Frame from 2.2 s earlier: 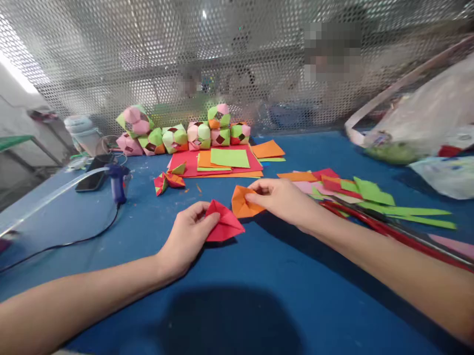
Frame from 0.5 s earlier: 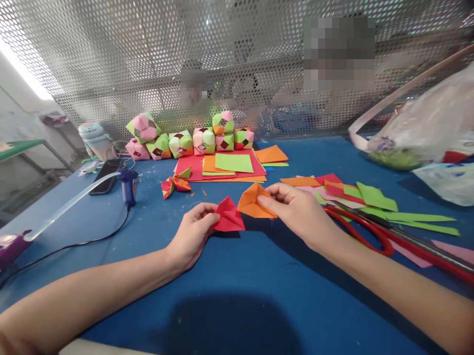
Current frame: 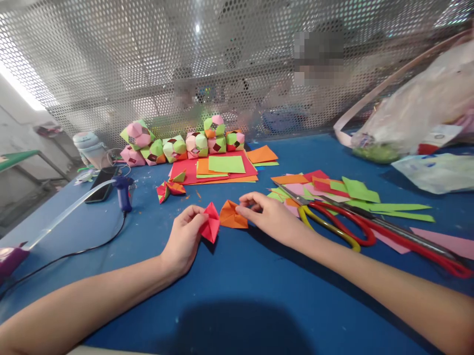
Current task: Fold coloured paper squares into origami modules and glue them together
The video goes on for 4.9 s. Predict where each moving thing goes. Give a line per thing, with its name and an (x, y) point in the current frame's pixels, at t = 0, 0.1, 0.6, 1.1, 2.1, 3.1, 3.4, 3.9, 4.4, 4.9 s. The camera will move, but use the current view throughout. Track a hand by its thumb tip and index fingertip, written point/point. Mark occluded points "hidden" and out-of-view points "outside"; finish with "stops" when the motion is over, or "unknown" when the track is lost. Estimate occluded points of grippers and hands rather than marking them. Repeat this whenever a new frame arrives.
red folded paper module: (211, 223) (215, 224) (255, 194) (247, 203) (238, 220) (236, 217) (237, 217) (236, 220) (240, 217) (233, 221)
orange folded paper module: (233, 216) (234, 215) (234, 215) (230, 208) (229, 215) (237, 233) (240, 233) (238, 234) (240, 232) (231, 235)
left hand: (209, 214)/(207, 217) (211, 214)/(208, 217) (221, 208)/(220, 197) (232, 198)/(232, 200) (236, 217)/(237, 210) (233, 214)/(236, 211) (238, 216)/(239, 211) (236, 217)/(237, 215) (239, 214)/(246, 208) (232, 220)/(238, 218)
right hand: (241, 205)/(242, 203) (244, 200)/(244, 197) (255, 192)/(251, 194) (251, 195)/(247, 194) (241, 212)/(249, 216) (241, 213)/(242, 204) (244, 211)/(251, 220) (243, 213)/(249, 223) (245, 210)/(254, 221) (240, 219)/(246, 229)

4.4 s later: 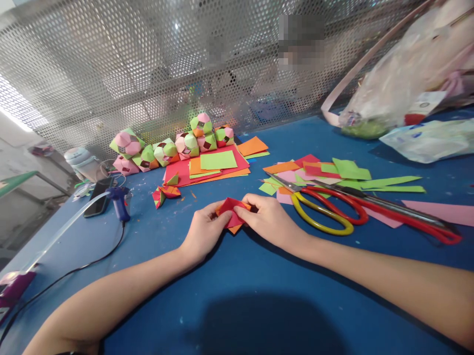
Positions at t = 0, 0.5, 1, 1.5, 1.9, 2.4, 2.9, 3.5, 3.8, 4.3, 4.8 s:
red folded paper module: (233, 214) (227, 219) (230, 219) (228, 214) (228, 216) (230, 219) (232, 214) (226, 209) (229, 211) (228, 216) (221, 211)
orange folded paper module: (235, 229) (226, 233) (226, 233) (226, 230) (230, 231) (224, 229) (228, 229) (225, 224) (226, 227) (225, 230) (239, 208)
left hand: (231, 211)/(238, 204) (226, 218)/(232, 216) (229, 215)/(231, 213) (228, 212)/(230, 213) (228, 216)/(232, 210) (228, 213)/(224, 211) (231, 210)/(233, 208) (226, 204)/(228, 203) (228, 207)/(229, 207) (229, 212)/(229, 208) (217, 211)/(218, 208)
right hand: (237, 207)/(247, 217) (233, 216)/(240, 226) (237, 212)/(250, 227) (234, 211)/(239, 215) (237, 212)/(248, 224) (235, 209)/(236, 213) (236, 207)/(237, 211) (233, 209)/(236, 205) (235, 206)/(240, 213) (235, 211)/(241, 220) (237, 196)/(235, 206)

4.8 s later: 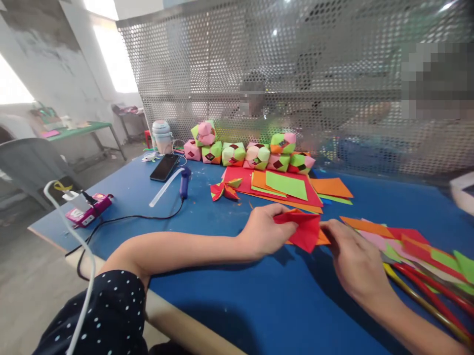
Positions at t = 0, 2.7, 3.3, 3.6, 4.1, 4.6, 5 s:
red folded paper module: (303, 230) (224, 230) (224, 233) (225, 235) (232, 233) (242, 226) (242, 227)
orange folded paper module: (322, 237) (234, 232) (235, 238) (235, 240) (243, 238) (253, 230) (253, 232)
blue hot glue gun: (184, 180) (268, 241) (256, 244) (256, 245) (259, 240) (273, 230) (273, 233)
left hand: (298, 228)/(300, 226) (221, 230)/(223, 226) (221, 233)/(223, 229) (222, 234)/(224, 231) (230, 232)/(231, 228) (238, 224)/(240, 221) (237, 225)/(238, 224)
right hand: (325, 224)/(312, 231) (260, 253)/(257, 255) (255, 251)/(255, 253) (255, 253)/(257, 254) (267, 249)/(262, 253) (279, 242)/(272, 245) (280, 245)/(272, 252)

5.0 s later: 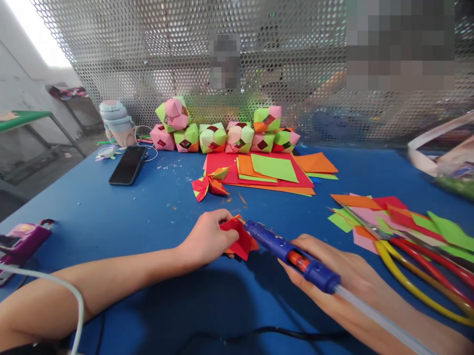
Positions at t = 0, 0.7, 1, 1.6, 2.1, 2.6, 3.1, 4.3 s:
red folded paper module: (239, 239) (239, 239) (239, 239) (238, 233) (242, 238) (243, 243) (258, 273) (259, 266)
orange folded paper module: (254, 244) (253, 244) (254, 245) (254, 240) (259, 244) (260, 249) (280, 287) (248, 255)
blue hot glue gun: (294, 258) (295, 261) (294, 262) (306, 252) (291, 212) (295, 214) stops
left hand: (233, 236)/(235, 235) (234, 235)/(234, 236) (233, 236)/(234, 236) (234, 233)/(235, 229) (238, 237)/(240, 230) (240, 243)/(240, 237) (254, 268)/(255, 264) (251, 247)/(252, 249)
right hand: (299, 266)/(287, 272) (305, 266)/(288, 273) (307, 267)/(288, 273) (292, 254)/(296, 265) (280, 220)/(291, 233) unknown

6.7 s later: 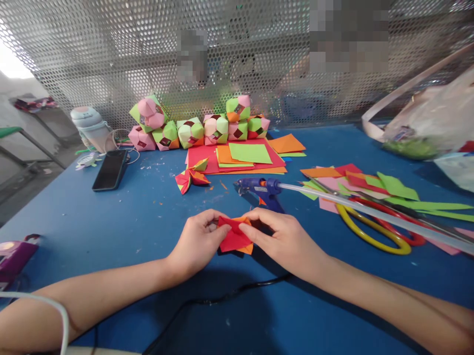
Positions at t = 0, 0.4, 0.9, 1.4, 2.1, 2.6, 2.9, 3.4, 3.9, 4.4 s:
red folded paper module: (234, 236) (242, 235) (240, 240) (228, 225) (222, 222) (220, 223) (220, 224) (221, 226) stops
orange folded paper module: (246, 248) (257, 246) (257, 244) (242, 228) (235, 226) (233, 228) (233, 230) stops
blue hot glue gun: (262, 190) (262, 190) (262, 190) (262, 190) (280, 198) (261, 223) (260, 225) (264, 224) stops
left hand: (232, 226)/(232, 225) (246, 236)/(241, 222) (236, 223)/(240, 224) (225, 210)/(227, 212) (219, 209)/(221, 211) (218, 211)/(221, 214) (217, 212)/(222, 216) stops

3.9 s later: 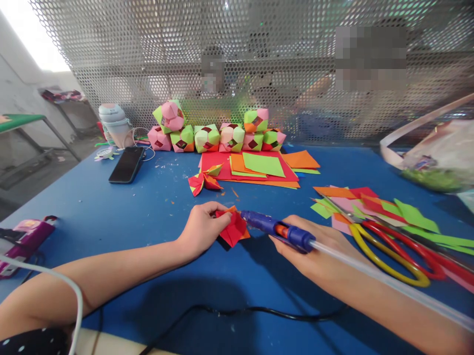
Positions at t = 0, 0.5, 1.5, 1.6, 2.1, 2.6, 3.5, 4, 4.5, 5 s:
red folded paper module: (233, 229) (234, 231) (237, 233) (237, 233) (249, 251) (251, 252) (250, 251) (253, 258) (256, 250) (251, 248)
orange folded paper module: (246, 235) (246, 237) (252, 240) (253, 240) (267, 261) (269, 260) (265, 261) (272, 266) (273, 252) hidden
blue hot glue gun: (280, 231) (279, 232) (279, 202) (281, 202) (285, 201) stops
left hand: (231, 215)/(234, 220) (233, 217)/(234, 222) (238, 218)/(236, 223) (239, 219)/(236, 223) (252, 231)/(251, 235) (247, 232)/(246, 234) (251, 232)/(245, 233) (254, 237)/(247, 240) (254, 232)/(246, 234) (250, 231)/(250, 239)
right hand: (277, 237)/(283, 243) (276, 238)/(281, 244) (273, 210)/(282, 217) (281, 216)/(299, 224) (258, 233)/(259, 236) (259, 235)/(262, 237) (269, 243)/(250, 243) (260, 237)/(257, 248) (260, 231)/(254, 237) (257, 236)/(255, 238)

